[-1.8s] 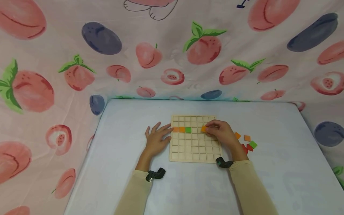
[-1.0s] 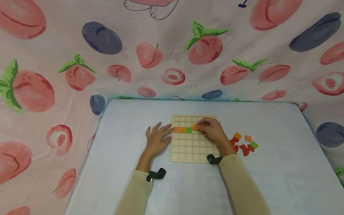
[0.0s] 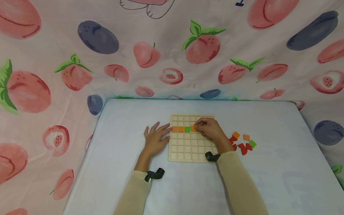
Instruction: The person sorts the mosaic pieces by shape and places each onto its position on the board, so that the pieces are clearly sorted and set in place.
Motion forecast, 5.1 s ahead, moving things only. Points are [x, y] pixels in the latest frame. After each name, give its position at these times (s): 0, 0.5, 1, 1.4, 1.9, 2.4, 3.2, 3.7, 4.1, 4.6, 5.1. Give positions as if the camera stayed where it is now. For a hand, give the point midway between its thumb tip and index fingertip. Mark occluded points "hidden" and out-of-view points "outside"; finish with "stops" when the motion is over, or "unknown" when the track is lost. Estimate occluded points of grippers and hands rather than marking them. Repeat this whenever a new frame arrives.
right hand: [195, 126] [195, 128] [195, 128] [194, 130] [195, 130] [197, 128] [232, 126] [243, 133] stops

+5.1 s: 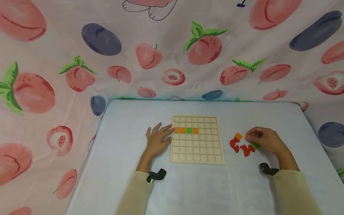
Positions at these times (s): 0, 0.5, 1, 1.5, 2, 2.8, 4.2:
peach square tile: [248, 137] [242, 135] [235, 133] [226, 132] [218, 131] [203, 129] [202, 130]
right hand: [246, 136] [241, 134] [234, 131] [227, 131] [219, 129] [205, 128] [204, 129]

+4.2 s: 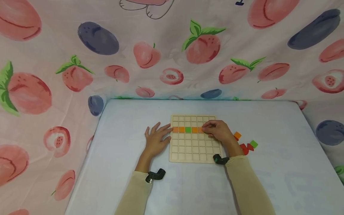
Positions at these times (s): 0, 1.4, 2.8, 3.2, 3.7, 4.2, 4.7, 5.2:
green square tile: [254, 144] [254, 144] [254, 144] [254, 144] [253, 143] [252, 140] [252, 139] [251, 136]
right hand: [203, 128] [202, 129] [239, 129] [251, 137] [251, 143] [250, 140] [251, 141] [251, 137]

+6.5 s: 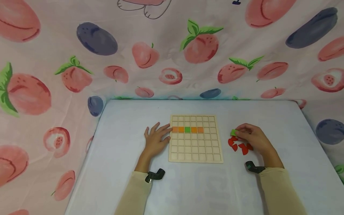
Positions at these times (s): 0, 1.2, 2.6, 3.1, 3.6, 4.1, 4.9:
green square tile: [234, 133] [212, 129] [206, 129] stops
right hand: [236, 131] [214, 128] [209, 128] [209, 128] [209, 128] [209, 129] [224, 124]

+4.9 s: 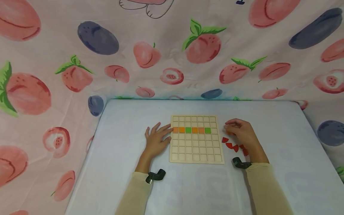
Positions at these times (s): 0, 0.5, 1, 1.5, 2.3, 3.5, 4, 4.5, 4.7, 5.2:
orange square tile: [229, 131] [229, 131] [230, 132] [229, 132] [220, 130] [214, 130] stops
right hand: [225, 125] [232, 131] [231, 133] [230, 132] [220, 131] [215, 131] stops

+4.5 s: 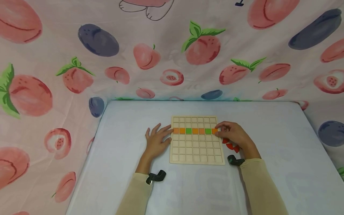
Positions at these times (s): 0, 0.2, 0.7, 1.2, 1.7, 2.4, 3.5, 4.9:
red quarter-circle tile: [226, 141] [226, 141] [226, 141] [226, 141] [226, 141] [225, 140] [226, 138] [192, 135]
right hand: [216, 131] [216, 130] [216, 130] [218, 129] [226, 133] [225, 139] [227, 138] [193, 133]

